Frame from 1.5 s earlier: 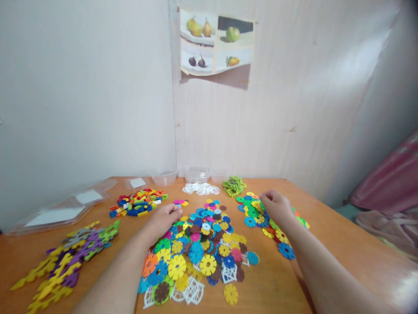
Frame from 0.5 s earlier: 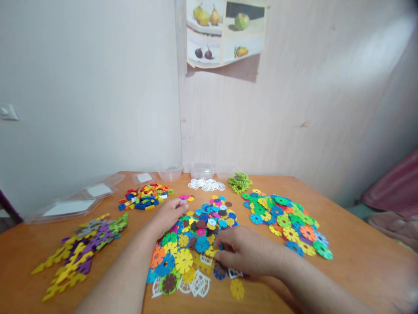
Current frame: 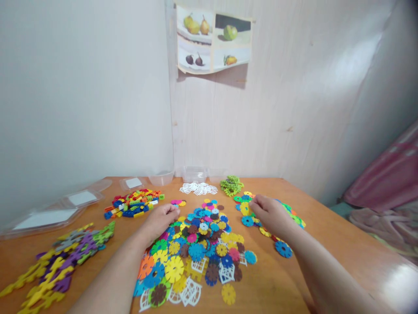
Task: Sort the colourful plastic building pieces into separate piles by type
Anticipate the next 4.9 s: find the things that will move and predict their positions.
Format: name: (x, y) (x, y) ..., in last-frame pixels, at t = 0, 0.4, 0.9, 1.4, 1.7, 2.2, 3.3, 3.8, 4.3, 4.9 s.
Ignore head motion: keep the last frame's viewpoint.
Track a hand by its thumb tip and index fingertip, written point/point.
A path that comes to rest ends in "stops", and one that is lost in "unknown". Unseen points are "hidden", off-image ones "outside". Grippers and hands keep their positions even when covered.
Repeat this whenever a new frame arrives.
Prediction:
yellow gear-shaped piece: hidden hidden hidden hidden (194, 251) (198, 240) hidden hidden (233, 177) (233, 177)
right hand: (253, 205)/(257, 214) (277, 210)/(278, 215) (217, 267)/(216, 268) (202, 280)/(203, 278) (204, 257)/(208, 265) (208, 231)/(212, 242) unknown

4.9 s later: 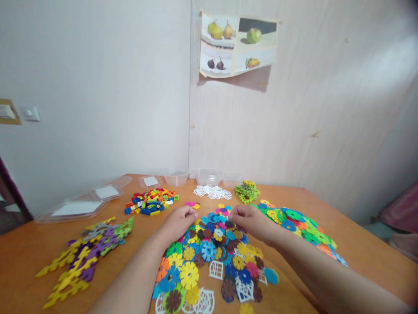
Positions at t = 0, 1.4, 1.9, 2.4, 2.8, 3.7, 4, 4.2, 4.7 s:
green flower disc: hidden hidden hidden (186, 230) (190, 232) (221, 232) (234, 232) (242, 227) (287, 212)
left hand: (198, 215)/(195, 222) (197, 208)/(195, 216) (199, 208)/(199, 216) (189, 218)/(183, 224) (189, 238)/(187, 230) (196, 214)/(196, 213) (236, 235)/(233, 222) (229, 228)/(225, 217) (201, 222)/(197, 225)
right hand: (229, 218)/(233, 224) (227, 232)/(228, 235) (227, 231)/(219, 231) (238, 220)/(233, 223) (242, 240)/(240, 247) (236, 246)/(229, 247) (231, 243)/(223, 229) (246, 231)/(238, 227) (294, 220)/(296, 226)

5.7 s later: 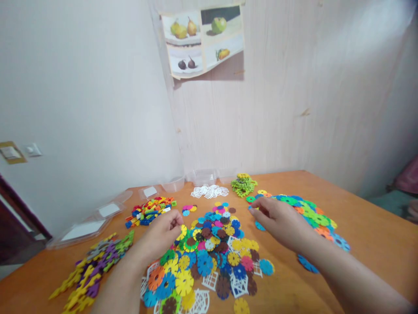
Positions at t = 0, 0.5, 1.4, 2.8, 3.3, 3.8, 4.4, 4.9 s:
yellow flower disc: (182, 232) (226, 243) (295, 210) hidden hidden hidden hidden hidden
yellow flower disc: hidden hidden hidden (201, 232) (215, 234) (257, 208) hidden hidden
left hand: (181, 228)/(181, 228) (222, 241)/(218, 241) (191, 252)/(193, 238) (201, 228)/(197, 231) (212, 227)/(212, 228) (200, 219)/(199, 219) (194, 243)/(193, 236) (192, 242)/(192, 240)
right hand: (255, 211)/(255, 214) (229, 246)/(223, 249) (292, 204)/(293, 208) (259, 207)/(259, 213) (228, 238)/(223, 231) (264, 206)/(261, 208) (298, 206)/(297, 210) (269, 202)/(272, 208)

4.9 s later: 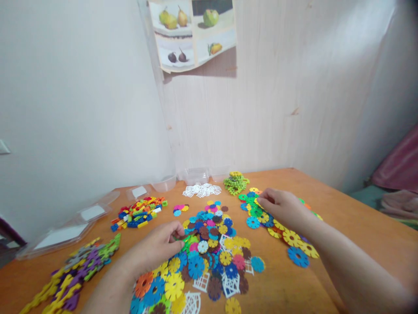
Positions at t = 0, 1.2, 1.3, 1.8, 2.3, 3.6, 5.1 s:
yellow flower disc: (182, 243) (214, 244) (215, 243) (273, 192) hidden hidden hidden
green flower disc: hidden hidden hidden hidden (180, 235) (214, 238) hidden
left hand: (182, 244)/(183, 242) (213, 237)/(213, 221) (213, 234)/(212, 218) (184, 211)/(182, 209) (182, 227)/(180, 224) (218, 241)/(217, 220) (185, 251)/(187, 241)
right hand: (260, 200)/(263, 206) (217, 259)/(211, 241) (219, 255)/(213, 238) (272, 194)/(278, 190) (254, 201)/(255, 195) (217, 251)/(214, 245) (236, 220)/(234, 219)

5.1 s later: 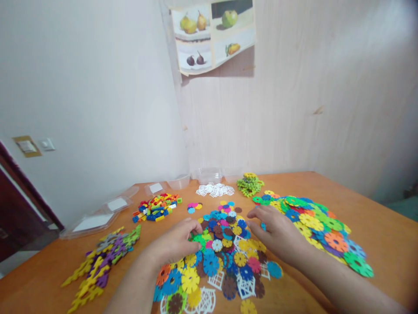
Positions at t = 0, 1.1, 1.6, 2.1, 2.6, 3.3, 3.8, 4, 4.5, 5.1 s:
green flower disc: (199, 242) (230, 246) (276, 206) (288, 207) hidden hidden hidden hidden hidden hidden
small green building brick: hidden hidden hidden hidden hidden (202, 224) (171, 213) hidden hidden hidden
left hand: (200, 246)/(202, 237) (231, 238)/(228, 228) (191, 204)/(189, 206) (195, 220)/(195, 222) (199, 235)/(207, 234) (199, 223)/(202, 226) (171, 215)/(172, 216) (164, 216)/(164, 214) (175, 215)/(176, 213) (206, 233)/(207, 233)
right hand: (251, 222)/(249, 220) (230, 258)/(222, 237) (278, 218)/(277, 213) (287, 211)/(285, 204) (273, 220)/(268, 220) (251, 228)/(252, 232) (252, 226)/(251, 230) (252, 226)/(251, 230) (250, 227)/(251, 232) (249, 227)/(251, 234)

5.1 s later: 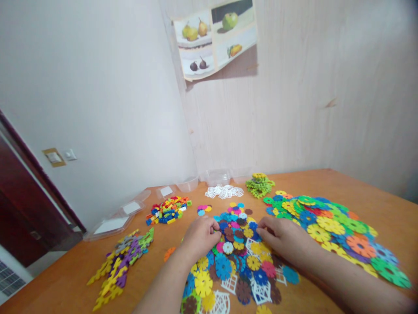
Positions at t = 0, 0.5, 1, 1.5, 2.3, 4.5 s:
purple interlocking piece: hidden (220, 233) (224, 229) (227, 220) (243, 230) (129, 240)
left hand: (217, 235)/(217, 235) (216, 234)/(216, 237) (220, 232)/(216, 237) (219, 227)/(216, 231) (234, 241)/(232, 242) (142, 222)/(145, 221)
right hand: (261, 229)/(263, 236) (261, 228)/(262, 234) (260, 228)/(261, 234) (260, 229)/(260, 236) (245, 235)/(241, 235) unknown

